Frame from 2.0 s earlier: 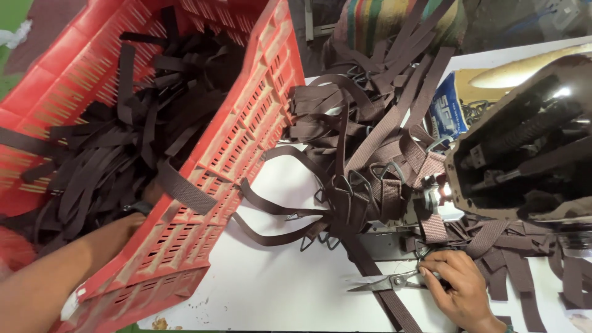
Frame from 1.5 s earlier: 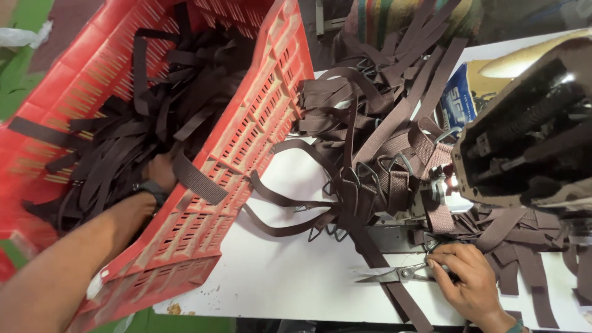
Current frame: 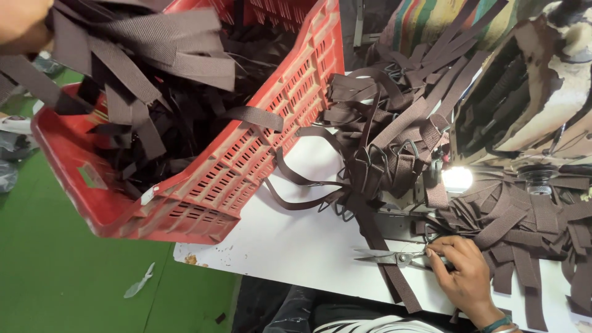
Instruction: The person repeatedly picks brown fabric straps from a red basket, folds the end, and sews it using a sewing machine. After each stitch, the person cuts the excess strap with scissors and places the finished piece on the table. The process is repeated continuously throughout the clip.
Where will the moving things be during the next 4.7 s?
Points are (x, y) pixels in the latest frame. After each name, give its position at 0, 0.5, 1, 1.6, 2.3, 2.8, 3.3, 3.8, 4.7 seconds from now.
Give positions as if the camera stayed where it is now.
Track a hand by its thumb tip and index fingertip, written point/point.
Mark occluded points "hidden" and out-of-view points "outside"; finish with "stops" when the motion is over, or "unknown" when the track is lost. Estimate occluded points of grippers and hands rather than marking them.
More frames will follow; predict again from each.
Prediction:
bundle of brown straps: hidden (154, 105) (241, 169) (279, 197) (282, 194) (268, 205) (284, 198) stops
long brown strap: hidden hidden hidden hidden hidden hidden (364, 254) (481, 252) (445, 192)
right hand: (430, 254)/(430, 249) (432, 255)/(430, 250) (431, 251)/(429, 244) (426, 249)/(425, 244) (422, 244)/(421, 239) (364, 252)/(354, 238) (379, 251)/(366, 240) (505, 254)/(508, 237) (469, 192)/(465, 190)

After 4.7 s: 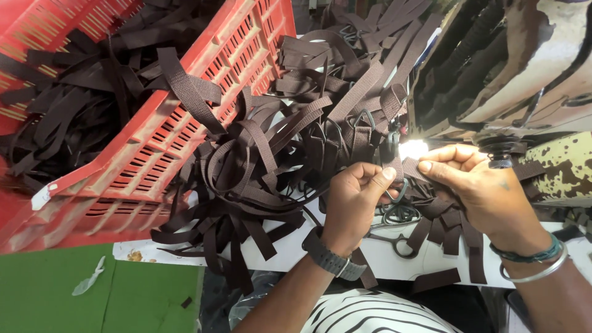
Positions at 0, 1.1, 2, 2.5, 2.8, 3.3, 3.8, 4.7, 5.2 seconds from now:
long brown strap: (407, 169) (399, 169) (403, 156) (407, 148) (407, 148) (408, 148) (382, 139) (377, 140) (371, 136)
triangular metal ring: (398, 191) (396, 191) (390, 174) (393, 161) (393, 160) (394, 157) (409, 153) (405, 148) (396, 162)
left hand: (390, 175)/(390, 180) (389, 173)/(378, 169) (380, 154)/(384, 139) (384, 135)/(385, 123) (381, 138)/(397, 121) (382, 132)/(402, 111) (385, 165)/(385, 146) (370, 155)/(370, 114) (376, 183)/(375, 153)
right hand: (431, 168)/(427, 167) (415, 171)/(406, 161) (388, 182)/(373, 191) (389, 162)/(377, 173) (388, 163)/(375, 171) (388, 162)/(376, 169) (416, 163)/(418, 151) (418, 149)/(420, 153) (411, 172)/(400, 176)

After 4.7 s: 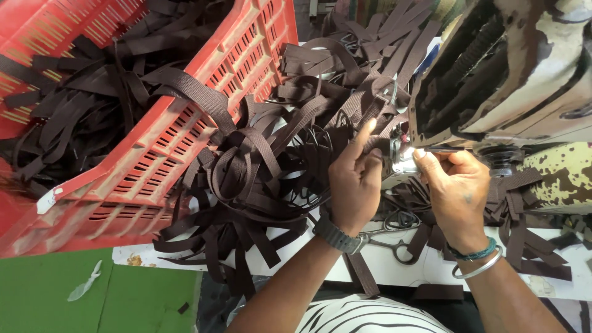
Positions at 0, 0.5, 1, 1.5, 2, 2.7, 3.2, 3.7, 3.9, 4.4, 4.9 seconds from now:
long brown strap: (381, 146) (375, 143) (377, 144) (356, 107) stops
triangular metal ring: (409, 154) (401, 168) (402, 173) hidden hidden hidden hidden hidden hidden hidden hidden
short brown strap: hidden hidden hidden hidden (371, 180) (364, 205) (370, 212) (377, 207) (382, 205) (395, 211) (423, 222)
metal strap ring: hidden hidden hidden hidden hidden (400, 217) (398, 201) (401, 206) (408, 202) (412, 208) (405, 213)
left hand: (375, 161)/(375, 121) (382, 190)/(381, 160) (395, 194)/(390, 159) (368, 181)/(361, 187) (383, 189)/(385, 192) (363, 208)/(370, 202) (360, 215)/(366, 209) (367, 225)/(377, 207) (369, 221)/(372, 202) (385, 222)/(397, 209) (405, 216)/(414, 201)
right hand: (422, 156)/(424, 159) (415, 179)/(405, 182) (404, 176)/(395, 186) (461, 176)/(485, 197) (487, 171)/(489, 163) (409, 221)/(409, 214) (410, 213)/(407, 208) (416, 217)/(412, 208) (421, 211)/(420, 207) (426, 206)/(412, 202) (424, 221)/(415, 212)

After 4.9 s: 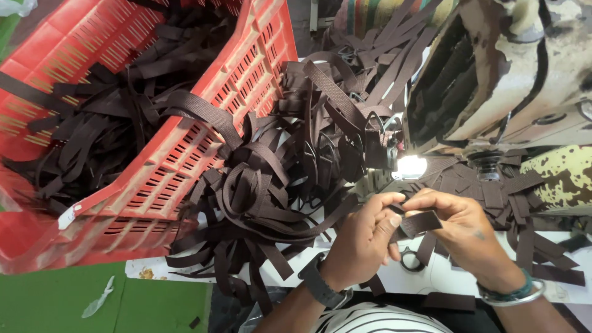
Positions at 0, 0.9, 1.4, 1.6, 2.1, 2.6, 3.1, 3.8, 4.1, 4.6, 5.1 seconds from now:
short brown strap: (416, 223) (374, 224) (376, 206) (378, 203) (374, 211) (377, 210) (365, 183) stops
metal strap ring: (397, 215) (383, 225) (386, 227) (387, 228) (391, 230) (397, 231) (387, 200) stops
long brown strap: hidden hidden hidden hidden hidden hidden hidden hidden (321, 210) (314, 210) (307, 212)
triangular metal ring: hidden hidden hidden hidden hidden hidden hidden hidden hidden (386, 230) (375, 242)
left hand: (394, 217)/(404, 202) (371, 201)/(368, 190) (384, 218)/(392, 203) (385, 212)/(390, 202) (382, 205)/(385, 194) (379, 199)/(381, 181) (371, 172)/(367, 159) (305, 234)/(311, 219) (310, 229)/(305, 218) (296, 218)/(301, 215) (300, 218)/(294, 218)
right hand: (417, 222)/(407, 214) (413, 267)/(391, 247) (403, 215)/(403, 213) (400, 213)/(403, 210) (396, 213)/(392, 210) (401, 210)/(395, 214) (387, 182)/(386, 195) (436, 200)/(431, 201) (419, 213)/(415, 210) (392, 227)/(387, 230) (378, 232)/(373, 237)

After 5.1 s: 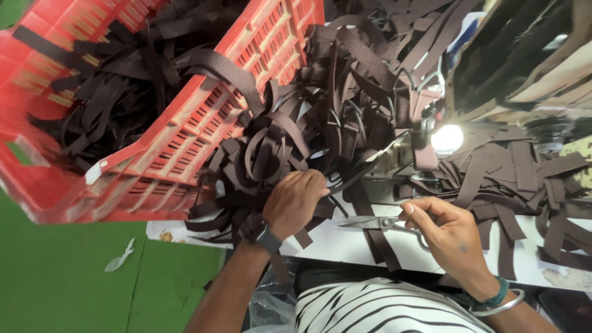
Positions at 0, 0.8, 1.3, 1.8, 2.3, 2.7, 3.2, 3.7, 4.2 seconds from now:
long brown strap: (335, 183) (467, 159) (439, 158) (432, 157) (428, 157) (430, 156) (433, 161) (437, 140) (438, 135)
triangular metal ring: (403, 219) (419, 196) (429, 180) (432, 180) (429, 180) (425, 178) (420, 175) (425, 153) (422, 146)
left hand: (327, 188)/(321, 189) (432, 167)/(430, 166) (419, 165)/(421, 169) (418, 163)/(420, 167) (419, 163)/(417, 168) (420, 158)/(423, 150) (413, 157)/(417, 149) (412, 127)/(414, 114) (409, 118)/(415, 111)
right hand: (408, 209)/(401, 214) (495, 171)/(485, 152) (464, 163)/(457, 151) (456, 163)/(449, 152) (446, 163)/(439, 151) (444, 162)/(440, 149) (420, 181)/(409, 197) (424, 158)/(411, 169) (421, 149)/(409, 159)

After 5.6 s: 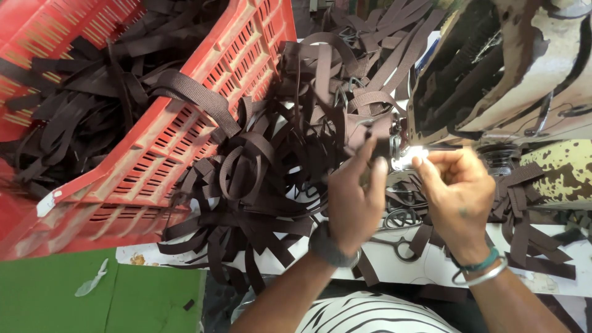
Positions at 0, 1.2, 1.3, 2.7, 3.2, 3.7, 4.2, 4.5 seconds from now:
long brown strap: (375, 139) (366, 123) (362, 123) (313, 119) stops
triangular metal ring: (407, 159) (393, 111) stops
short brown strap: hidden hidden hidden (385, 212) (405, 214) (395, 207) (402, 210) (402, 208)
metal strap ring: hidden hidden hidden (412, 209) (406, 209) (399, 209) (402, 231) (402, 230)
left hand: (381, 165)/(379, 138) (370, 168)/(356, 149) (373, 167)/(359, 145) (373, 219)/(384, 201) (395, 215)/(389, 205) (372, 207)/(369, 183) (392, 206)/(394, 182) (393, 208)/(396, 188)
right hand: (416, 165)/(425, 167) (488, 182)/(501, 180) (499, 180)/(504, 174) (421, 212)/(414, 203) (404, 222)/(395, 210) (427, 221)/(422, 208) (413, 218)/(410, 217) (412, 213)/(410, 215)

